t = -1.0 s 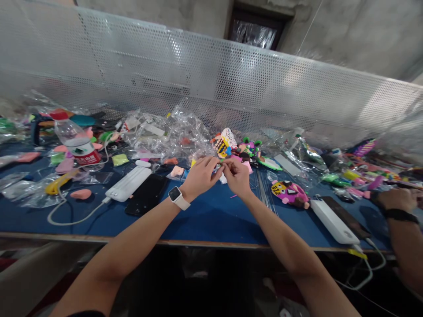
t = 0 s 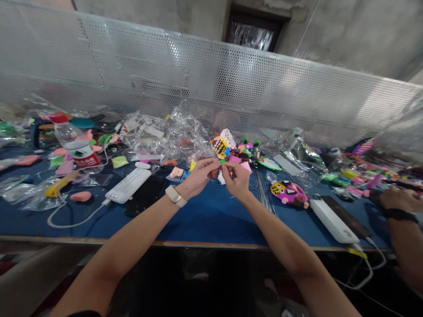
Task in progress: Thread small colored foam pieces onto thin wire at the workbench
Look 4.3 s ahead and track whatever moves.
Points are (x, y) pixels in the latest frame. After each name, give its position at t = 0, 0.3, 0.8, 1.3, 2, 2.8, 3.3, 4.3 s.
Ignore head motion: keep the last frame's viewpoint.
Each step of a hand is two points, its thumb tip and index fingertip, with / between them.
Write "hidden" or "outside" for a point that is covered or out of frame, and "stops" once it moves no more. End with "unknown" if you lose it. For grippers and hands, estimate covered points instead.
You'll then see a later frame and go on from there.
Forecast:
left hand: (222, 162)/(214, 172) (219, 163)/(215, 169) (217, 166)/(222, 163) (218, 164)/(220, 162) (219, 170)/(221, 174) (216, 165)/(215, 162) (214, 161)/(215, 158) (218, 170)/(218, 168)
right hand: (223, 167)/(220, 168) (223, 166)/(221, 167) (225, 161)/(225, 165) (221, 165)/(220, 168) (220, 169)/(220, 172) (225, 157)/(225, 167) (223, 160)/(221, 167) (219, 162)/(219, 168)

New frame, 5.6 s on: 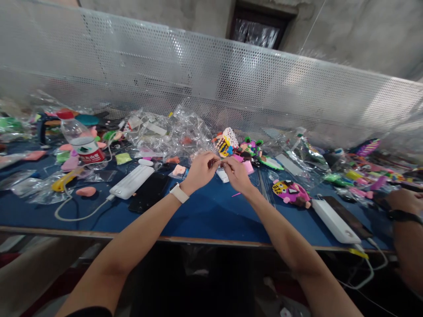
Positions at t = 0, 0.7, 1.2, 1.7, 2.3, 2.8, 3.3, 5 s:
left hand: (220, 161)/(219, 165) (220, 161)/(221, 164) (219, 163)/(221, 165) (220, 159)/(217, 167) (220, 163)/(227, 160) (225, 163)/(224, 167) (221, 164)/(221, 164) unknown

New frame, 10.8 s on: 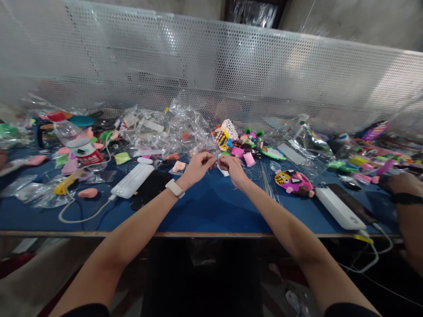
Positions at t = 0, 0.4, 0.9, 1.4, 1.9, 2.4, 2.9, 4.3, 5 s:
left hand: (218, 157)/(214, 165) (216, 156)/(214, 163) (214, 159)/(217, 160) (213, 163)/(212, 165) (212, 161)/(212, 163) (216, 162)/(216, 160) (213, 162)/(215, 155) stops

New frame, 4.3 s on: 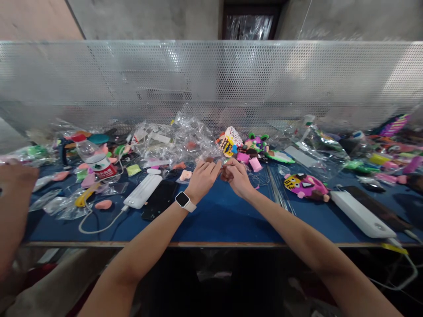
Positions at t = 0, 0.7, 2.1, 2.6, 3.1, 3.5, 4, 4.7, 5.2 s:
left hand: (217, 169)/(220, 162) (219, 170)/(221, 162) (219, 170)/(217, 167) (217, 170)/(218, 170) (220, 170)/(219, 171) (222, 168)/(221, 171) (220, 164)/(219, 170) (223, 167)/(224, 168) (224, 164)/(220, 172)

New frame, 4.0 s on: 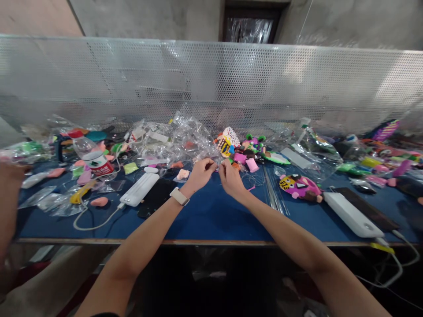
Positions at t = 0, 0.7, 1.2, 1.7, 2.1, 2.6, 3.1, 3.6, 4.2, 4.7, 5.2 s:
left hand: (217, 164)/(216, 169) (220, 167)/(221, 168) (221, 163)/(217, 171) (220, 163)/(218, 165) (219, 164)/(219, 164) (212, 158)/(218, 157) (218, 165)/(219, 164) (219, 166)/(220, 168) (218, 167)/(219, 162) (221, 169)/(221, 168) (222, 173)/(220, 171)

